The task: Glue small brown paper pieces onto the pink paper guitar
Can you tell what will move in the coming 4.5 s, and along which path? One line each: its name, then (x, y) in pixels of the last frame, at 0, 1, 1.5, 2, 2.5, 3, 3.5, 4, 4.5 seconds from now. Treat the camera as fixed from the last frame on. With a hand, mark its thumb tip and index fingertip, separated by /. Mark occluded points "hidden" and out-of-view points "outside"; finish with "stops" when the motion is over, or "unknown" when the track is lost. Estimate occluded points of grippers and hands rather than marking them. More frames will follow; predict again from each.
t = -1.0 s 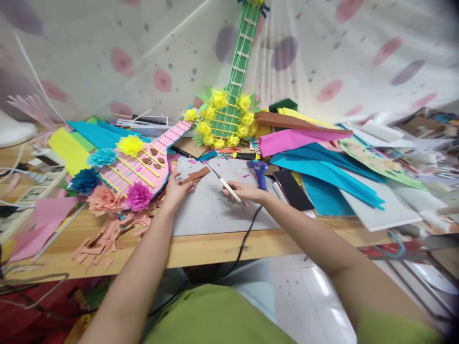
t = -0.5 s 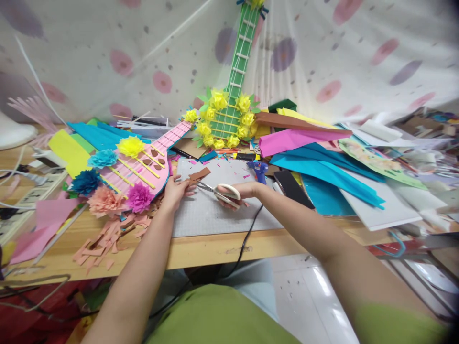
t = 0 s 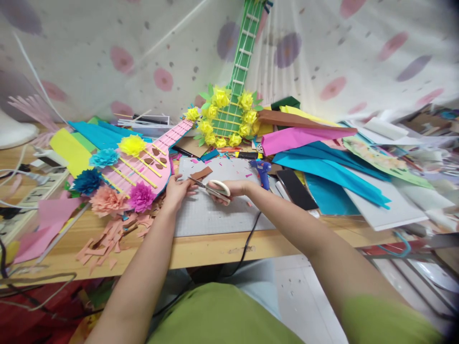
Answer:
white-handled scissors: (212, 188) (235, 186) stops
brown paper strip: (201, 175) (201, 175) (196, 177) (224, 154) (229, 155) stops
small brown paper piece: hidden (183, 173) (184, 175) (191, 178) (194, 176) (204, 177) stops
left hand: (191, 181)/(184, 174) (183, 174)/(178, 168) (182, 175)/(179, 168) (189, 177)/(186, 171) (192, 174)/(189, 167) (204, 180)/(198, 168) (199, 176)/(196, 173) (202, 176)/(193, 169) (203, 178)/(195, 172)
right hand: (204, 184)/(215, 200) (222, 178)/(221, 177) (206, 181)/(198, 175) (225, 155)/(224, 149) (201, 160)/(202, 158) (205, 180)/(208, 176) (209, 183)/(204, 182) (202, 180)/(207, 175) (202, 179)/(208, 175)

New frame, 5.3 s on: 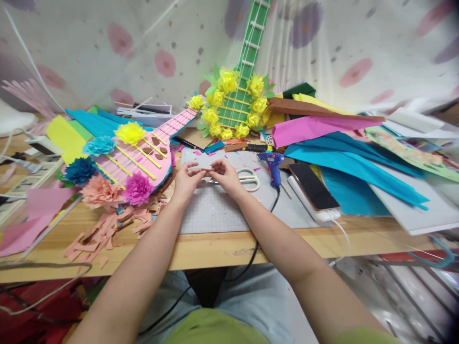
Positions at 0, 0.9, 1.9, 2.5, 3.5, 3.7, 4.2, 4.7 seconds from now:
right hand: (208, 173)/(212, 166) (206, 174)/(211, 165) (205, 173)/(210, 168) (210, 174)/(211, 165) (208, 173)/(212, 165) (207, 174)/(211, 166) (206, 173)/(211, 167) (220, 168)/(220, 164)

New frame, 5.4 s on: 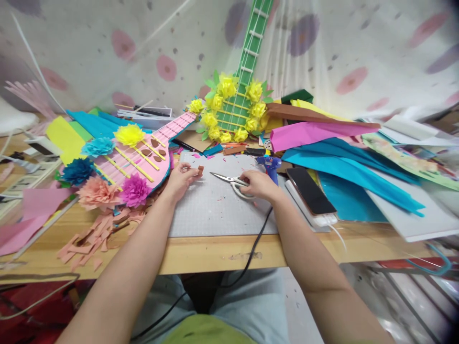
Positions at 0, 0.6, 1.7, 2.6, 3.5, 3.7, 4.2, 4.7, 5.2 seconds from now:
right hand: (243, 188)/(240, 183) (225, 194)/(232, 183) (225, 194)/(233, 189) (228, 196)/(234, 188) stops

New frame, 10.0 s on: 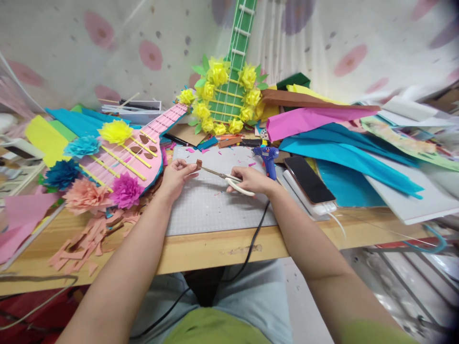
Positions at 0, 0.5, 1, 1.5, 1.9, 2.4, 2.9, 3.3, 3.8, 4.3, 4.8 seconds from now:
small brown paper piece: (199, 164) (199, 164) (199, 164) (199, 163) (198, 163) (198, 163) (198, 163) (199, 163) (191, 160) stops
left hand: (198, 165)/(184, 165) (198, 165)/(184, 165) (199, 164)/(185, 165) (198, 165)/(184, 165) (197, 164)/(184, 165) (198, 165)/(184, 164) (197, 164)/(184, 165) (198, 164)/(185, 164) (191, 162)/(179, 163) stops
right hand: (225, 192)/(234, 183) (225, 191)/(233, 183) (225, 191)/(233, 183) (225, 191)/(233, 184) (226, 192)/(234, 184) (225, 190)/(234, 183) (225, 192)/(233, 183) (224, 191)/(233, 184) (229, 183)/(236, 178) (248, 180)/(242, 178) (314, 185)/(304, 175)

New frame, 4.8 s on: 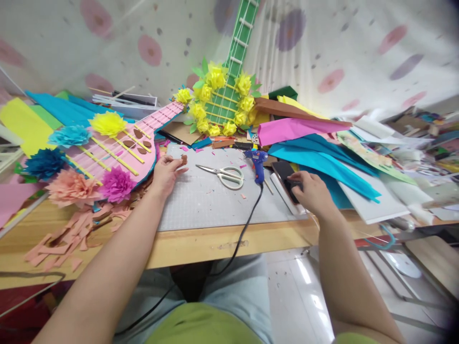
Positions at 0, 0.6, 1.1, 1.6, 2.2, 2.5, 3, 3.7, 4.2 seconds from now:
white-handled scissors: (222, 174) (222, 174) (212, 171) (222, 166) (230, 172) stops
small brown paper piece: (184, 160) (187, 163) (190, 167) (195, 168) (198, 172) (194, 171) (200, 179) (198, 171) (196, 169)
left hand: (183, 160)/(172, 160) (186, 163)/(174, 162) (192, 165)/(178, 164) (194, 168)/(181, 166) (197, 173)/(186, 169) (194, 170)/(183, 167) (202, 184)/(196, 174) (201, 171)/(189, 168) (198, 169)/(185, 166)
right hand: (296, 187)/(288, 179) (234, 182)/(233, 184) (209, 158)/(207, 164) (219, 164)/(215, 159) (200, 171)/(202, 162) (223, 157)/(226, 152) (202, 182)/(202, 173) (200, 171)/(206, 166) (207, 162)/(212, 159)

